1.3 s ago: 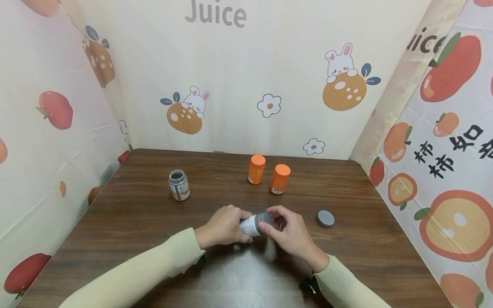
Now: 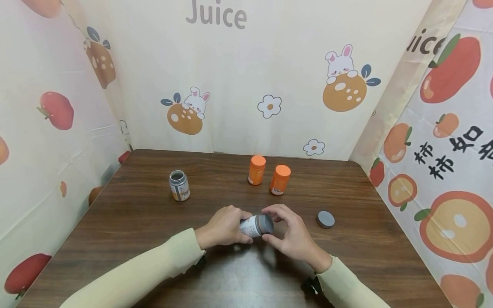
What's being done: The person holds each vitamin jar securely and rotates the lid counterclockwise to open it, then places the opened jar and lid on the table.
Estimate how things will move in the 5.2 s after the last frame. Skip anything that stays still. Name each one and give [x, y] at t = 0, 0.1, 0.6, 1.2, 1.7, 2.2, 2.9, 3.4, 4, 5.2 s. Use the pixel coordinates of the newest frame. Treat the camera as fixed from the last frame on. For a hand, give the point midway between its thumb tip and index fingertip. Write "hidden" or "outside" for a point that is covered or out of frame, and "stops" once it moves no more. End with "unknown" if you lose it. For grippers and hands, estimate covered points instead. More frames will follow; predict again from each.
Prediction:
round gray jar lid: [266, 223] [266, 223] [266, 221] [265, 222] [266, 225] [266, 224] [265, 221] [266, 222] [267, 223] [280, 218]
right hand: [263, 225] [263, 223] [264, 220] [264, 224] [264, 227] [263, 225] [266, 222] [264, 224] [265, 225] [276, 219]

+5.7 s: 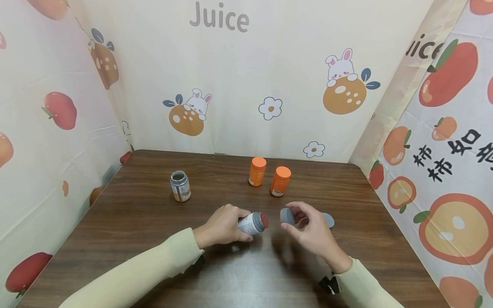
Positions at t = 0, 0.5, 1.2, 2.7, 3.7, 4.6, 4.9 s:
gray vitamin jar with white label: [252, 224] [250, 220] [246, 213] [233, 200] [221, 189] [211, 183] [209, 184]
round gray jar lid: [287, 216] [293, 217] [302, 217] [324, 230] [327, 236] stops
left hand: [253, 233] [251, 230] [249, 222] [237, 205] [224, 193] [213, 187] [211, 187]
right hand: [285, 218] [291, 218] [300, 219] [321, 233] [326, 240] stops

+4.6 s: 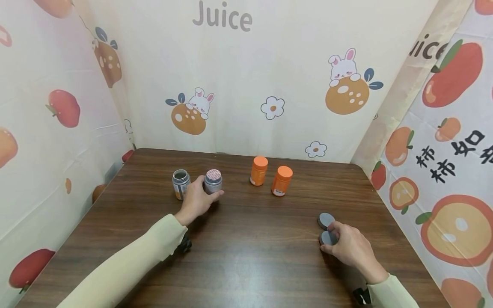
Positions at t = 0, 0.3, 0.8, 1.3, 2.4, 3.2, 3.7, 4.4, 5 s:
left hand: [215, 186] [213, 186] [212, 187] [211, 188] [211, 180] [223, 182] [238, 191] [249, 195] [251, 189]
right hand: [326, 242] [327, 242] [328, 241] [323, 239] [313, 235] [310, 224] [306, 226] [300, 231] [297, 234]

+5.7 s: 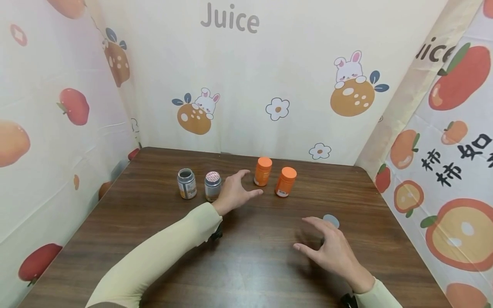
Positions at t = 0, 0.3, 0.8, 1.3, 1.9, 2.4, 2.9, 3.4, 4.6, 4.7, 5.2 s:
left hand: [256, 181] [258, 179] [259, 176] [259, 173] [260, 171] [261, 170] [262, 168] [264, 167] stops

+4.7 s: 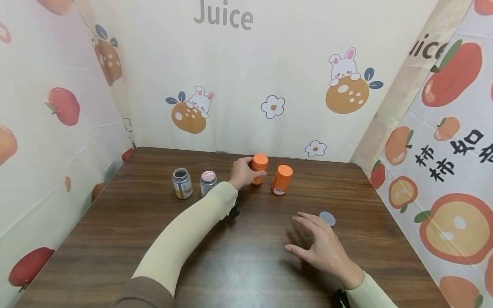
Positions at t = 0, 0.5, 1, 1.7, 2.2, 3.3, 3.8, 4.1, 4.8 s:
orange vitamin jar with orange lid: [260, 169] [261, 170] [260, 175] [259, 181] [258, 186] [253, 199] [247, 205] [245, 209] [245, 218]
left hand: [261, 166] [263, 168] [262, 172] [262, 180] [262, 186] [257, 199] [252, 206] [249, 210] [249, 221]
right hand: [290, 235] [290, 235] [290, 235] [289, 235] [289, 235] [288, 235] [286, 235] [284, 233] [280, 229]

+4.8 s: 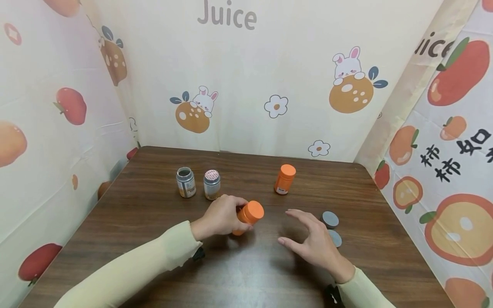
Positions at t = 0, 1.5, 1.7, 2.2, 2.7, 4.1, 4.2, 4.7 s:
orange vitamin jar with orange lid: [248, 217] [261, 223] stops
left hand: [251, 220] [263, 228] [264, 229] stops
right hand: [283, 228] [270, 222] [269, 223] [267, 224] stops

